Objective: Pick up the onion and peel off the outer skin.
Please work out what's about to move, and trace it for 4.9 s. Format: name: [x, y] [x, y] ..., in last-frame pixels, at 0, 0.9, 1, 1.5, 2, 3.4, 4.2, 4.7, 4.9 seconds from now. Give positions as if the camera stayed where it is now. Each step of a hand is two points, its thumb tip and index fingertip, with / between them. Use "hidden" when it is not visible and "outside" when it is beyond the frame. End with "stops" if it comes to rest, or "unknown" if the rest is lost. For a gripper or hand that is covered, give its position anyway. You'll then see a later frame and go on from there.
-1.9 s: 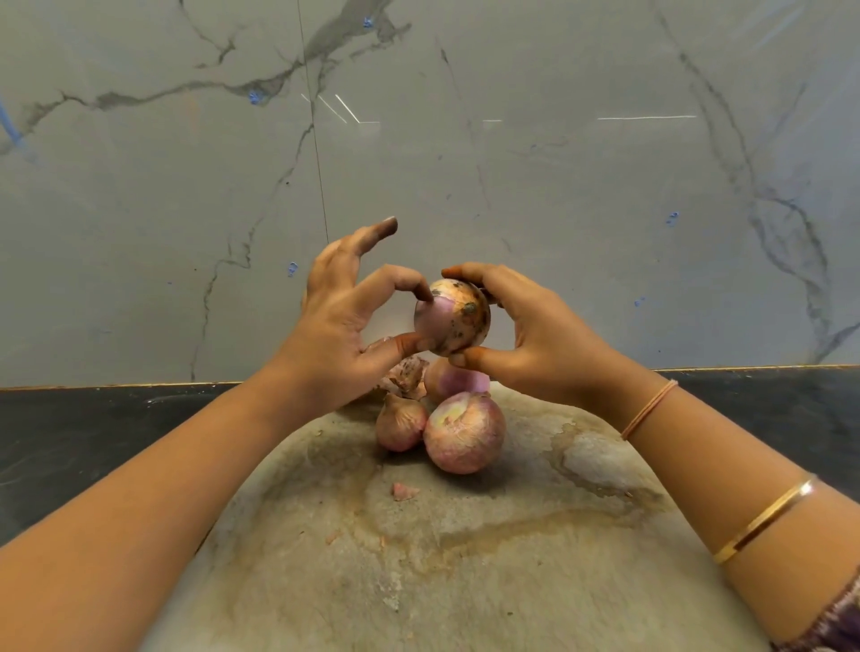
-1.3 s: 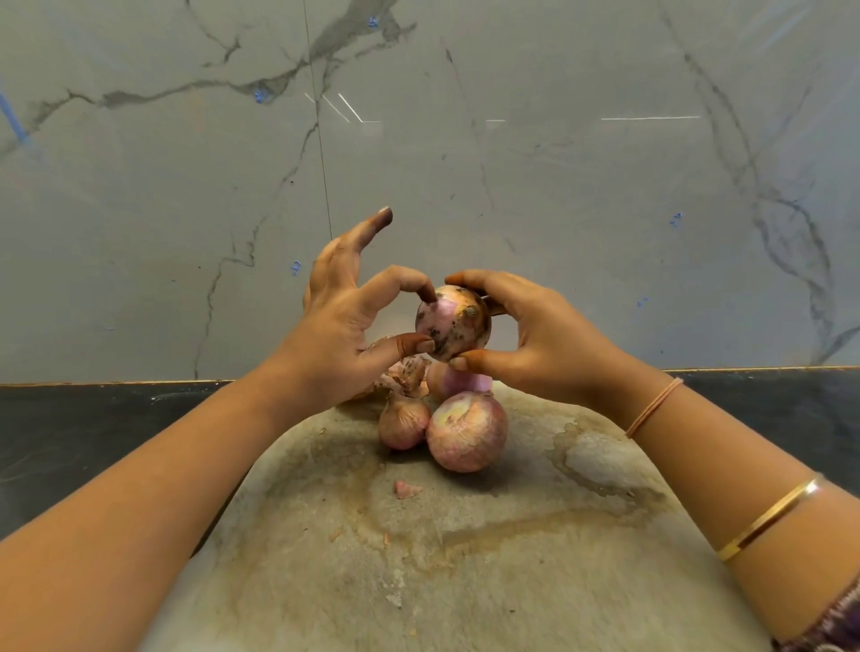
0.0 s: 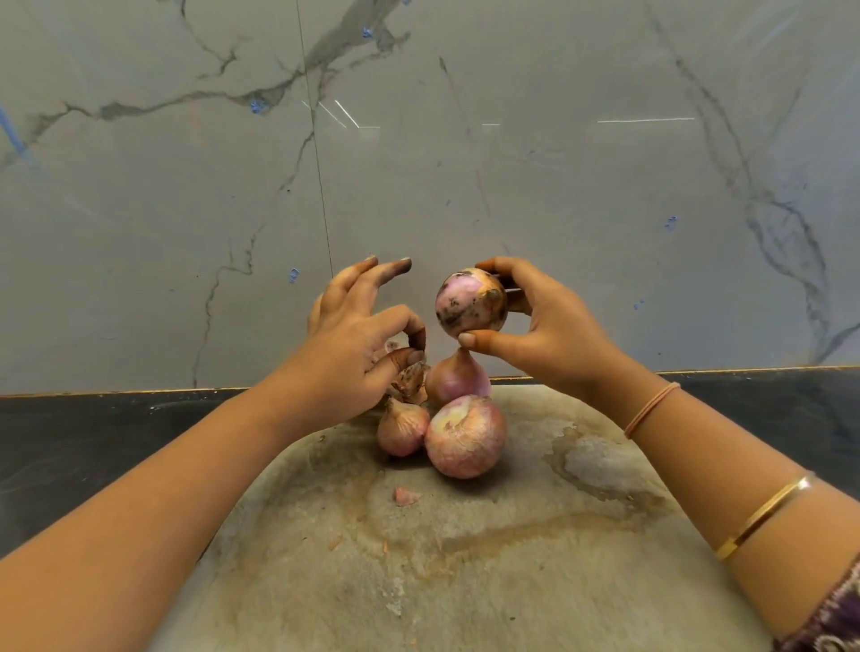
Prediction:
medium red onion with dark spots: [472, 302] [455, 322] [456, 320] [452, 325] [476, 293] [460, 313] [448, 312] [490, 284] [468, 297]
left hand: [416, 348]/[428, 344] [430, 329]/[442, 303] [429, 330]/[439, 310] [419, 320]/[429, 312] [409, 330]/[414, 333] [429, 310]/[427, 302] [417, 299]/[425, 291] [403, 309]/[403, 311] [402, 321]/[406, 297]
right hand: [453, 337]/[466, 267] [437, 351]/[443, 276] [437, 349]/[444, 273] [433, 357]/[440, 280] [456, 310]/[469, 257] [416, 341]/[446, 268] [431, 351]/[433, 268] [462, 305]/[499, 250] [448, 330]/[472, 264]

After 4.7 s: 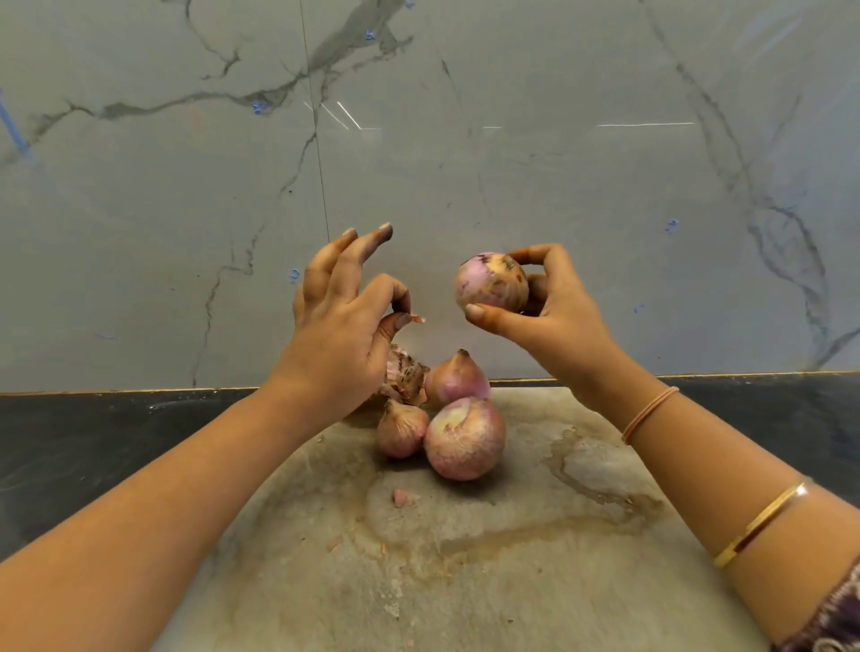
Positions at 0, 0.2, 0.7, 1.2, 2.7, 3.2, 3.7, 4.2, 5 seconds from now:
medium red onion with dark spots: [490, 286] [469, 300] [450, 323] [451, 324] [457, 317] [456, 310] stops
left hand: [403, 310]/[403, 313] [402, 322]/[406, 299] [434, 340]/[431, 307] [436, 343]/[430, 315] [444, 337]/[428, 293] [432, 320]/[431, 294] [430, 316]/[436, 285] [429, 314]/[438, 283] [429, 311]/[431, 298]
right hand: [462, 307]/[500, 253] [448, 332]/[472, 266] [455, 351]/[439, 283] [455, 351]/[438, 289] [444, 335]/[454, 293] [459, 324]/[445, 290] [463, 314]/[442, 292] [464, 310]/[440, 297] [468, 308]/[443, 291]

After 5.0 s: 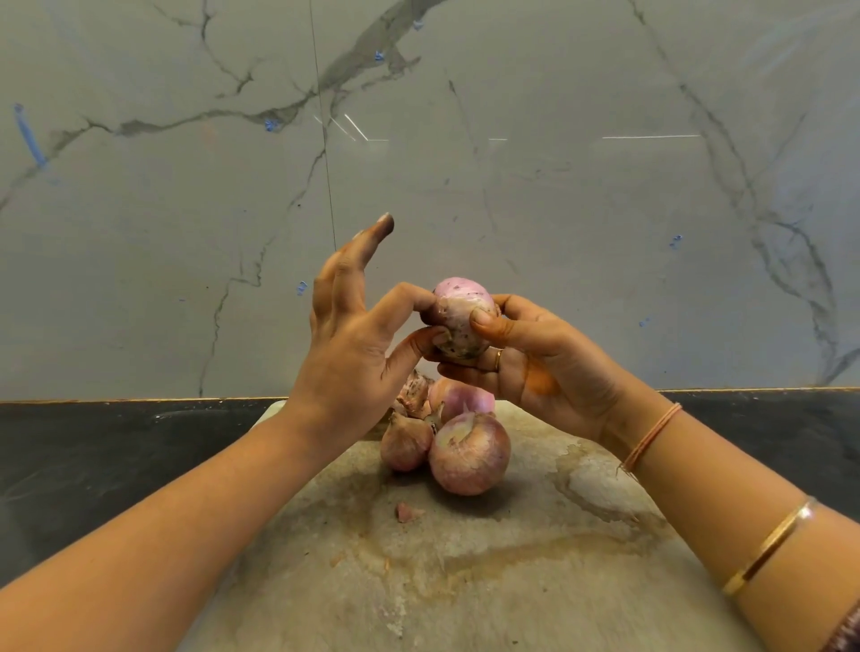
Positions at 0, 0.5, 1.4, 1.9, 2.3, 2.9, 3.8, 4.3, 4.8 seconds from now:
medium red onion with dark spots: [461, 319] [467, 336] [463, 333] [463, 335] [464, 333] [467, 332] stops
left hand: [435, 324]/[436, 312] [429, 323]/[435, 310] [381, 309]/[378, 311] [441, 349]/[450, 309] [441, 346]/[447, 316] [440, 343]/[455, 323] [443, 346]/[456, 309] [441, 341]/[455, 305] [442, 344]/[455, 321]
right hand: [473, 322]/[448, 304] [430, 365]/[449, 296] [430, 371]/[447, 295] [434, 371]/[441, 296] [438, 370]/[445, 294] [441, 366]/[446, 303] stops

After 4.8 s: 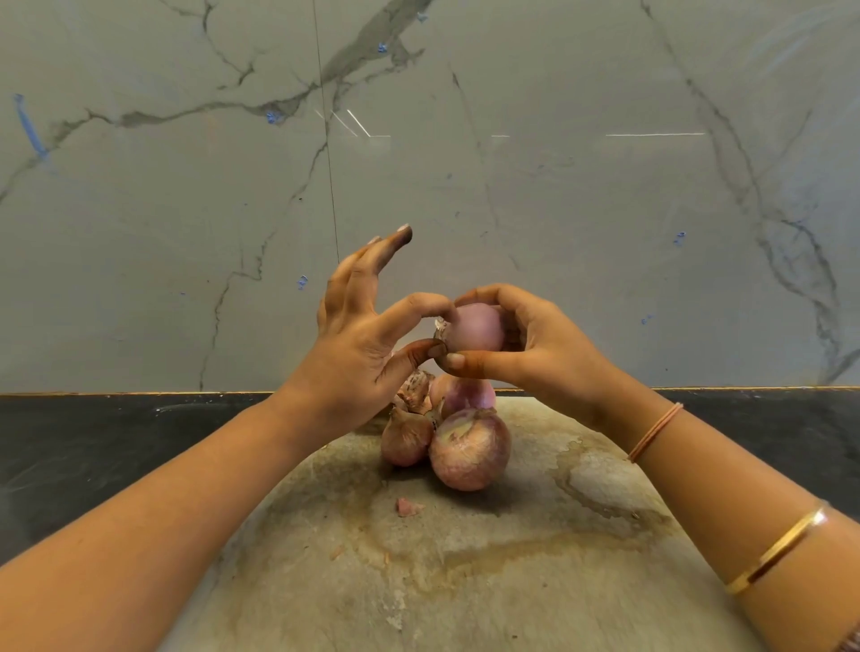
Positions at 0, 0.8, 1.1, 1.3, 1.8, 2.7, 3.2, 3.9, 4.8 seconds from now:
medium red onion with dark spots: [472, 332] [474, 330] [475, 329] [475, 331] [463, 342] [474, 337] [461, 346] [470, 323] [468, 330]
left hand: [443, 339]/[456, 316] [443, 336]/[465, 308] [442, 334]/[452, 321] [443, 336]/[458, 314] [440, 326]/[452, 298] [439, 325]/[448, 292] [439, 340]/[449, 324] [435, 332]/[442, 302] [441, 335]/[447, 303]
right hand: [446, 361]/[448, 307] [445, 357]/[449, 310] [445, 355]/[451, 310] [443, 357]/[449, 312] [426, 364]/[438, 311] [441, 338]/[444, 315] [436, 376]/[436, 317] [442, 346]/[456, 295] [448, 348]/[441, 306]

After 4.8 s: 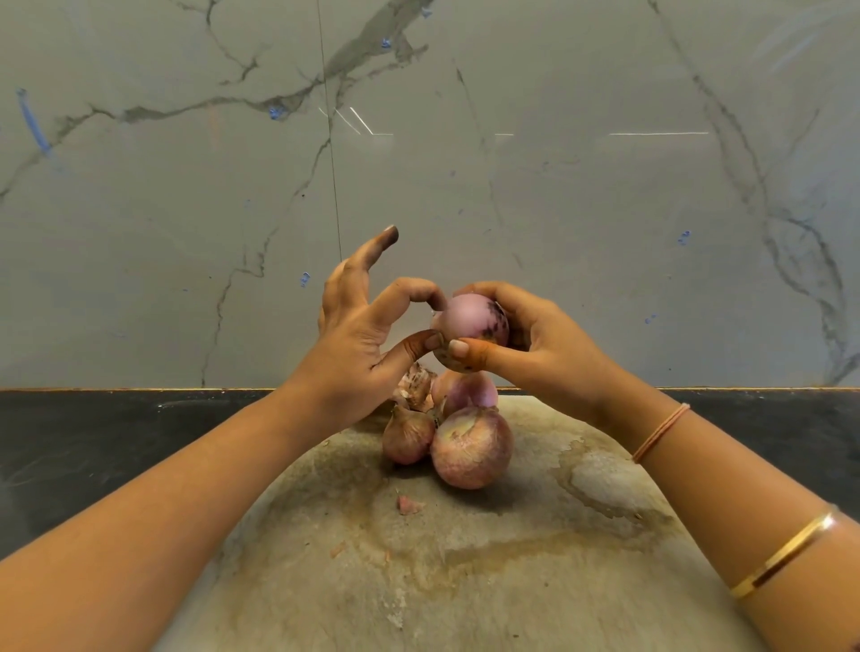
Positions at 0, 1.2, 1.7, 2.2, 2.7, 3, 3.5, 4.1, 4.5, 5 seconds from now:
medium red onion with dark spots: [470, 328] [464, 340] [491, 313] [510, 302] [540, 289] [538, 287] [500, 295] [458, 316] stops
long strip of onion skin: hidden hidden [460, 331] [472, 324] [470, 322] [450, 307] [413, 383] stops
left hand: [444, 332]/[450, 300] [432, 336]/[443, 327] [429, 342]/[442, 332] [424, 342]/[437, 333] [413, 331]/[426, 331] [385, 307]/[390, 310] [405, 318]/[417, 321] [437, 328]/[440, 323] [424, 334]/[435, 331] [411, 321]/[423, 334]
right hand: [450, 346]/[443, 303] [457, 312]/[448, 309] [503, 281]/[490, 297] [521, 275]/[499, 285] [556, 266]/[532, 273] [561, 259]/[534, 269] [520, 271]/[488, 277] [485, 290]/[443, 294] stops

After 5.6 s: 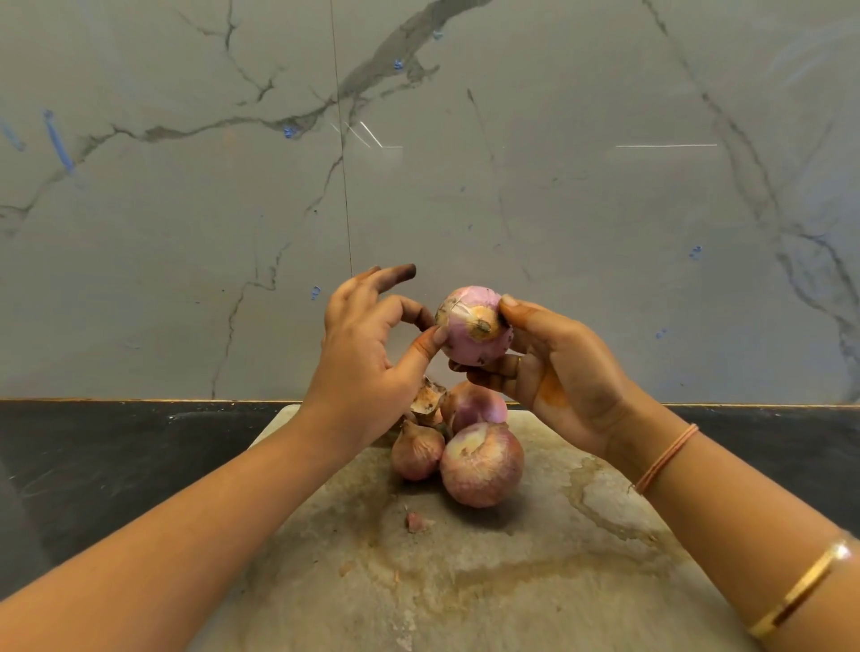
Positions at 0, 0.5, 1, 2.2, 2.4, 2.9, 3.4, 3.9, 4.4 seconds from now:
medium red onion with dark spots: [474, 325] [485, 325] [489, 344] [480, 344] [480, 351] [482, 347] [505, 317] [479, 322] [472, 332]
left hand: [447, 328]/[439, 325] [397, 310]/[394, 309] [458, 353]/[474, 321] [454, 359]/[466, 319] [451, 366]/[467, 336] [450, 362]/[454, 353] [426, 369]/[440, 337] [462, 352]/[456, 334] [449, 348]/[453, 339]
right hand: [493, 302]/[459, 308] [494, 301]/[466, 311] [493, 291]/[457, 322] [473, 325]/[451, 317] [474, 330]/[443, 324] [472, 328]/[466, 317] [497, 307]/[488, 299] [492, 302]/[466, 310] [482, 312]/[464, 315]

